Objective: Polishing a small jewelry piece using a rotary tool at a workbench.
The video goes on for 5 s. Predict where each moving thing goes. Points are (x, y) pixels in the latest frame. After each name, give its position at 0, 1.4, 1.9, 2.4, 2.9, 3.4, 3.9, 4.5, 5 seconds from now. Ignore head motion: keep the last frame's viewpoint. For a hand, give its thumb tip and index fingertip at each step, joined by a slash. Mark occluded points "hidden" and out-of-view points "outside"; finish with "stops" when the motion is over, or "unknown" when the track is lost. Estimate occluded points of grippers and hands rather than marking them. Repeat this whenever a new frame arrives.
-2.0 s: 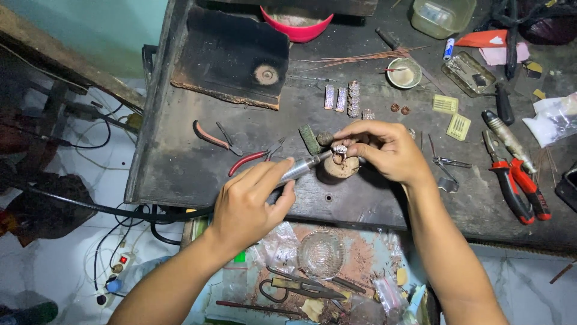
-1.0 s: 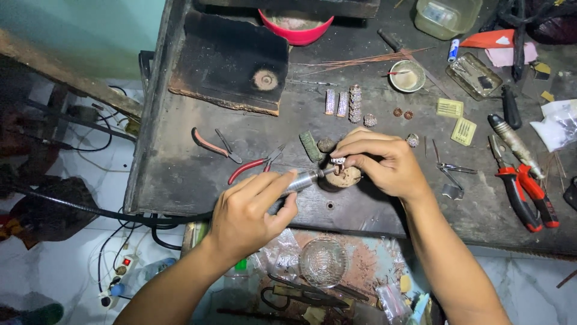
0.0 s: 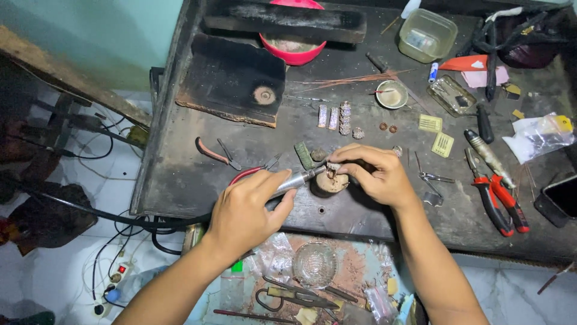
silver rotary tool handpiece: (294, 181) (294, 183) (292, 181) (294, 185) (292, 185) (290, 182) (292, 182) (292, 182) (282, 184)
small ornate metal ring: (333, 168) (331, 170) (331, 171) (329, 172) (329, 172) (328, 171) (329, 171) (329, 172) (344, 172)
right hand: (336, 163)/(332, 161) (337, 168)/(337, 172) (336, 168)/(338, 173) (333, 169)/(337, 172) (332, 172)/(339, 174) (331, 174)/(339, 176) (333, 174)/(339, 176) (332, 174)/(339, 175) (343, 175)/(349, 163)

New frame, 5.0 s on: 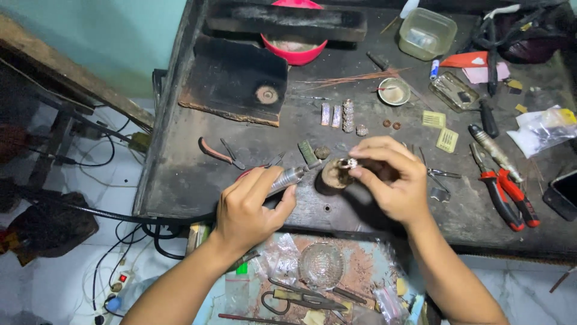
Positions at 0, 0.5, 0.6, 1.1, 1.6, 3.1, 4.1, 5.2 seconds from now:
silver rotary tool handpiece: (287, 178) (303, 198) (307, 197) (312, 197) (308, 194) (308, 195) (310, 197) (313, 197)
small ornate metal ring: (349, 164) (346, 190) stops
left hand: (293, 183)/(284, 174) (301, 208)/(300, 193) (301, 208)/(301, 193) (305, 207)/(307, 195) (302, 203)/(303, 192) (306, 203)/(303, 190) (307, 204)/(304, 191) (310, 206)/(306, 194)
right hand: (348, 168)/(354, 154) (350, 195)/(358, 187) (348, 195)/(357, 185) (345, 191)/(355, 197) (348, 190)/(355, 191) (345, 193)/(356, 186) (349, 189)/(356, 185) (343, 192)/(353, 189)

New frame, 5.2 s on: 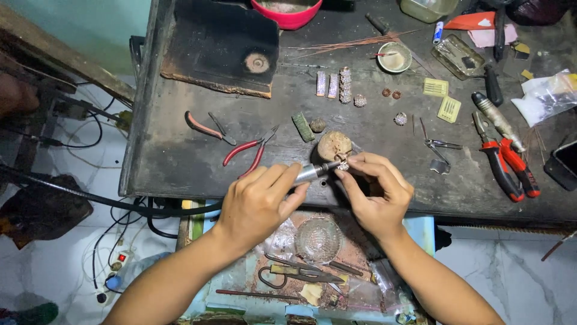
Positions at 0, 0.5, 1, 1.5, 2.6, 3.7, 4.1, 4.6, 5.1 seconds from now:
silver rotary tool handpiece: (307, 173) (304, 171) (297, 166) (295, 163) (290, 162) (290, 156) (298, 164) (290, 158) (292, 156)
small ornate metal ring: (343, 164) (343, 163) (342, 163) (351, 162) (334, 152) (336, 145) stops
left hand: (303, 182)/(299, 170) (302, 179)/(297, 166) (296, 174)/(291, 160) (297, 172)/(292, 158) (286, 172)/(285, 160) (285, 167)/(284, 154) (293, 174)/(293, 161) (282, 169)/(282, 156) (286, 168)/(285, 156)
right hand: (338, 167)/(349, 164) (341, 166)/(352, 162) (341, 167)/(349, 159) (350, 167)/(355, 157) (334, 154)/(335, 144) (339, 147)/(334, 135) stops

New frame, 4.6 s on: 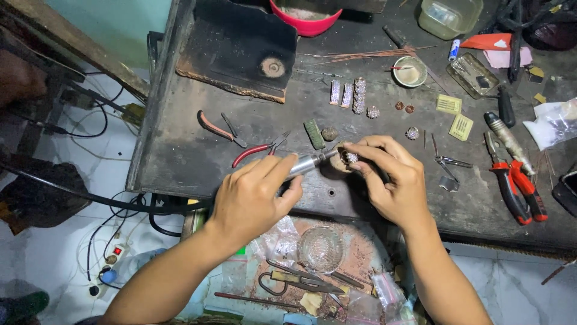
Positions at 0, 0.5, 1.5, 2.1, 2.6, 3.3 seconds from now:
small ornate metal ring: (350, 156) (349, 153) (342, 145) stops
right hand: (353, 156)/(347, 146) (352, 156)/(347, 144) (344, 148)/(338, 136) (350, 149)/(347, 139) (347, 148)/(344, 140) (347, 150)/(342, 141)

